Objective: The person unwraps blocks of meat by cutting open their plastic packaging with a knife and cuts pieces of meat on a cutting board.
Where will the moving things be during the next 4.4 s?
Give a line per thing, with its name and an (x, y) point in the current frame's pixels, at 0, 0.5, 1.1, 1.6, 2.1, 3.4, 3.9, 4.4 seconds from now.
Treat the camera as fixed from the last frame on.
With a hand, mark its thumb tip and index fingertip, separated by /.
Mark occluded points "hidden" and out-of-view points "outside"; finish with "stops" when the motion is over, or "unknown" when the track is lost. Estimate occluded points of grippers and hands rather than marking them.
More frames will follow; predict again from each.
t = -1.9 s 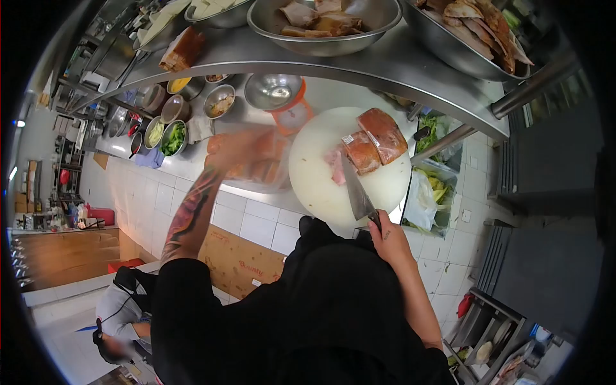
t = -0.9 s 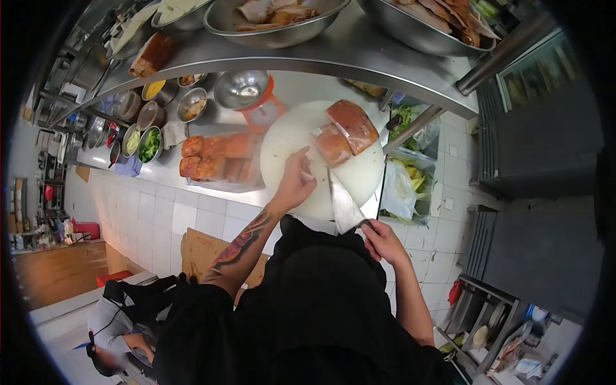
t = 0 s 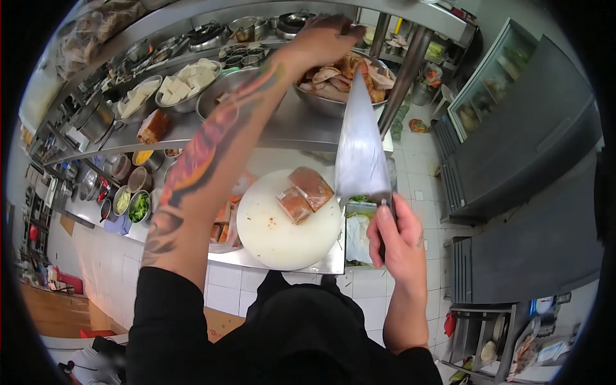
large kitchen knife with black handle: (365, 159) (330, 256) (347, 252) (340, 250) (339, 252) (331, 255) (325, 251) (268, 238)
smaller block of pork belly: (295, 205) (295, 205) (294, 221) (297, 224) (296, 224) (293, 199) (280, 201) (259, 179)
left hand: (366, 28)/(353, 22) (369, 123)/(373, 93) (288, 222)/(281, 201) (291, 225)/(294, 210) (294, 224)/(296, 209) (307, 201)/(309, 195) (286, 204)/(266, 180) (247, 187)/(245, 164)
right hand: (379, 202)/(369, 193) (349, 272)/(349, 264) (360, 270)/(363, 264) (352, 269)/(353, 265) (351, 270)/(352, 266) (341, 271)/(345, 265) (339, 269)/(340, 264) (277, 255)/(279, 245)

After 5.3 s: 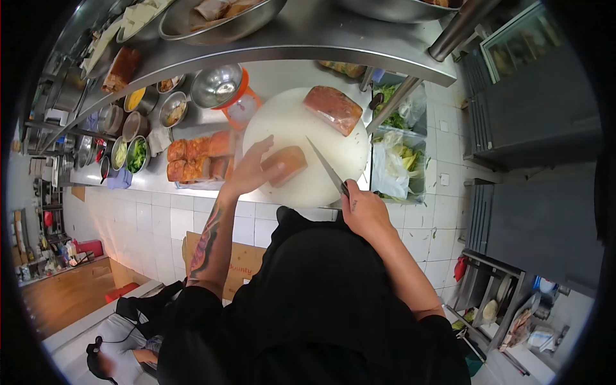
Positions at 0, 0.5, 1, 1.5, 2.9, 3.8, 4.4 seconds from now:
large kitchen knife with black handle: (330, 171) (332, 170) (331, 172) (326, 188) (305, 157) (347, 166) (342, 169)
smaller block of pork belly: (285, 165) (281, 150) (284, 161) (283, 162) (276, 156) (228, 83) (224, 82)
left hand: (282, 164)/(272, 134) (283, 151)/(280, 136) (283, 174)/(267, 138) (284, 176)/(270, 150) (279, 157)/(271, 139) (234, 78)/(231, 64) (235, 85)/(229, 64)
right hand: (345, 194)/(351, 189) (346, 190)/(351, 184) (344, 194)/(349, 182) (343, 211)/(347, 195) (321, 174)/(335, 175) (355, 190)/(363, 193) (352, 192)/(359, 191)

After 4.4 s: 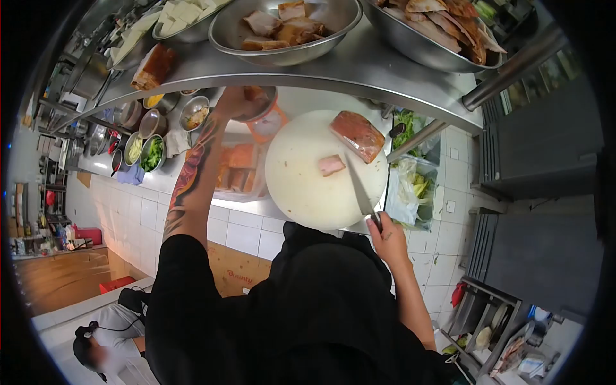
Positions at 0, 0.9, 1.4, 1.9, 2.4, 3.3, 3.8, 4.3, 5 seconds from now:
large kitchen knife with black handle: (362, 195) (342, 197) (338, 198) (331, 190) (322, 172) (353, 184) (339, 193) (342, 192) (337, 195)
smaller block of pork belly: (253, 95) (307, 166) (307, 178) (308, 182) (309, 180) (305, 197) (255, 96) (255, 96) (235, 99)
left hand: (264, 100)/(260, 77) (310, 180)/(298, 146) (313, 182)/(297, 164) (306, 175)/(299, 166) (311, 175)/(302, 167) (308, 194)/(298, 177) (261, 100)/(259, 83) (263, 103)/(261, 82) (244, 109)/(233, 83)
right hand: (369, 218)/(375, 218) (354, 219)/(359, 213) (351, 223)/(359, 218) (348, 220)/(351, 217) (338, 200)/(340, 200) (361, 206)/(368, 209) (351, 217)/(361, 217) (354, 214)/(363, 213) (349, 217)/(357, 212)

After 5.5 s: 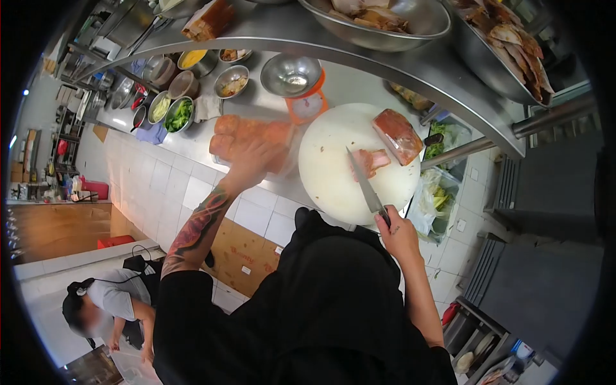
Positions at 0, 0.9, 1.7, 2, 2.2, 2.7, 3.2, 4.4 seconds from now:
large kitchen knife with black handle: (370, 191) (397, 206) (396, 208) (399, 207) (409, 204) (384, 186) (381, 192) (369, 206)
small end chunk of pork: (378, 159) (378, 159) (378, 159) (377, 159) (377, 157) (347, 171) (348, 182) (349, 184)
thin pink slice of pork: (361, 166) (355, 175) (563, 93) hidden hidden hidden hidden hidden
left hand: (265, 164)/(281, 146) (358, 177)/(356, 166) (562, 79)/(575, 88) (379, 160)/(384, 148) (383, 167)/(387, 148) (347, 183)/(352, 165) (348, 196)/(350, 180) (348, 192)/(345, 175)
right hand: (377, 214)/(385, 212) (400, 231)/(399, 229) (400, 230)/(401, 227) (398, 234)/(399, 230) (406, 228)/(404, 224) (391, 211)/(397, 207) (388, 217)/(393, 212) (382, 232)/(392, 234)

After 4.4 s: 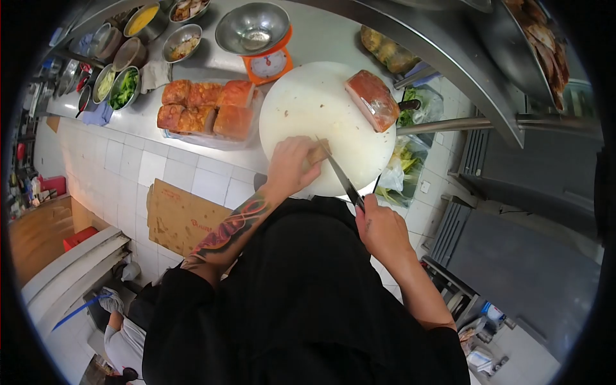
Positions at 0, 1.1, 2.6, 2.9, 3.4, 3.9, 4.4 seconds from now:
large kitchen knife with black handle: (344, 179) (341, 190) (366, 176) (361, 174) (360, 162) (354, 159) (355, 158)
small end chunk of pork: (317, 151) (318, 149) (311, 137) (319, 135) (292, 155) (230, 18) outside
left hand: (317, 161)/(314, 143) (312, 166)/(307, 147) (301, 127)/(320, 129) (290, 139)/(335, 105) (276, 146)/(296, 137) unknown
right hand: (359, 208)/(370, 209) (356, 218)/(367, 218) (370, 200)/(369, 209) (367, 198)/(369, 202) (363, 186)/(371, 185) (358, 182)/(369, 184) (358, 182)/(368, 183)

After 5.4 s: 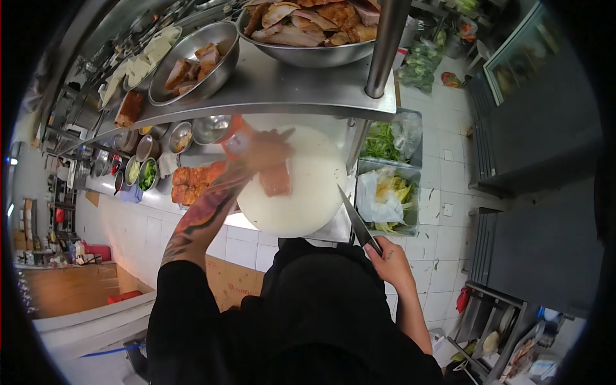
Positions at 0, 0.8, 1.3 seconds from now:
large kitchen knife with black handle: (359, 225) (274, 198) (273, 204)
larger plastic-wrapped block of pork belly: (275, 173) (275, 187) (270, 187)
left hand: (289, 153)/(288, 141) (258, 190)/(255, 179) (256, 191)/(250, 178)
right hand: (368, 244)/(373, 244) (292, 222)/(295, 202) (286, 231)/(291, 210)

